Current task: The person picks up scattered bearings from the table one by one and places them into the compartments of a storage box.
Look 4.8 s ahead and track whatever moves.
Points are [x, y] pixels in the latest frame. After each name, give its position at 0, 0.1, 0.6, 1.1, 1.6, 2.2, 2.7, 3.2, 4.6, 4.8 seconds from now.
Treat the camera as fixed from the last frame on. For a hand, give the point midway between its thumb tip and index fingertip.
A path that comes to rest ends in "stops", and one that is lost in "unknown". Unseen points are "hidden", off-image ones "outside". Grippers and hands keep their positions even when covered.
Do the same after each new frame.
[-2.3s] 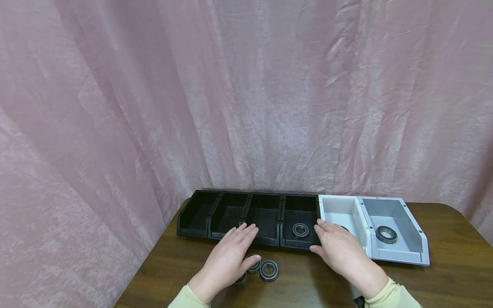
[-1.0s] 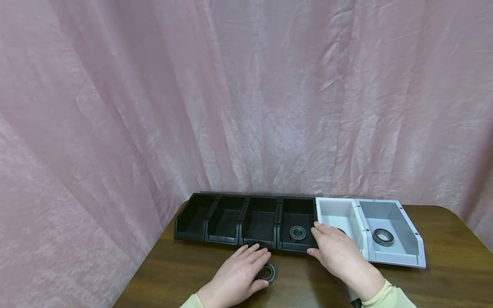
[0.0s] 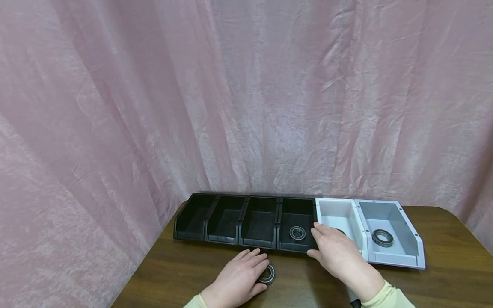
metal ball bearing: [266, 274] [266, 274] [266, 274] [266, 274] [266, 274] [266, 275] [267, 272] [267, 268] [260, 238] [259, 236]

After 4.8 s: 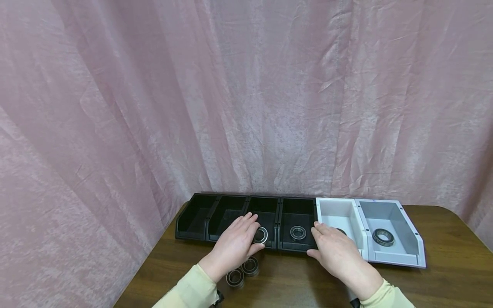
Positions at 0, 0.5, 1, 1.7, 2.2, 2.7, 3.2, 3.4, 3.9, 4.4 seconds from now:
metal ball bearing: [260, 235] [259, 229] [260, 225] [261, 223] [261, 223] [262, 224] [262, 226] stops
left hand: [259, 234] [259, 228] [259, 225] [260, 223] [260, 223] [260, 224] [261, 225] stops

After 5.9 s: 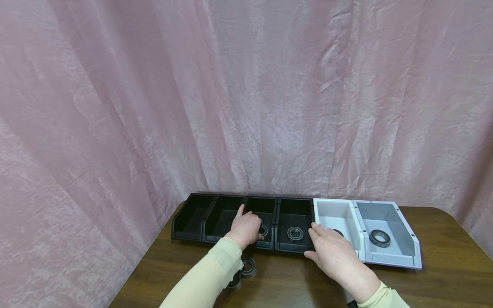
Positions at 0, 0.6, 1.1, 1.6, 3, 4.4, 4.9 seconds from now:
left hand: [259, 235] [259, 234] [260, 230] [259, 223] [258, 228] [255, 249] [254, 259]

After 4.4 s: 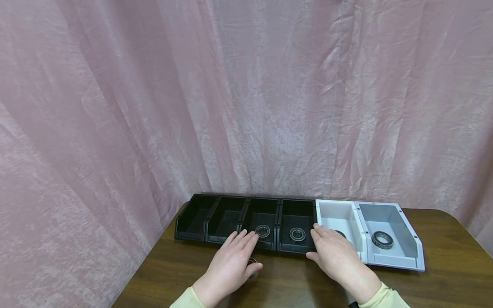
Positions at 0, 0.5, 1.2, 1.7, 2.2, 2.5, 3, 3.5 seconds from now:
left hand: [257, 248] [257, 259] [254, 264] [254, 270] [254, 272] [251, 270] stops

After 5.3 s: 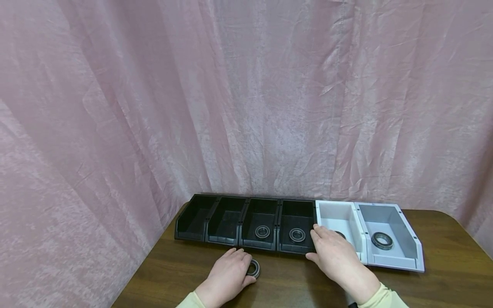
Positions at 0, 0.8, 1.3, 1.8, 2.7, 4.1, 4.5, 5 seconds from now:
metal ball bearing: [251, 269] [253, 267] [252, 263] [249, 256] [242, 243] [232, 227] [231, 224] [230, 220]
left hand: [250, 270] [252, 268] [251, 263] [249, 257] [241, 241] [232, 227] [230, 224] [229, 221]

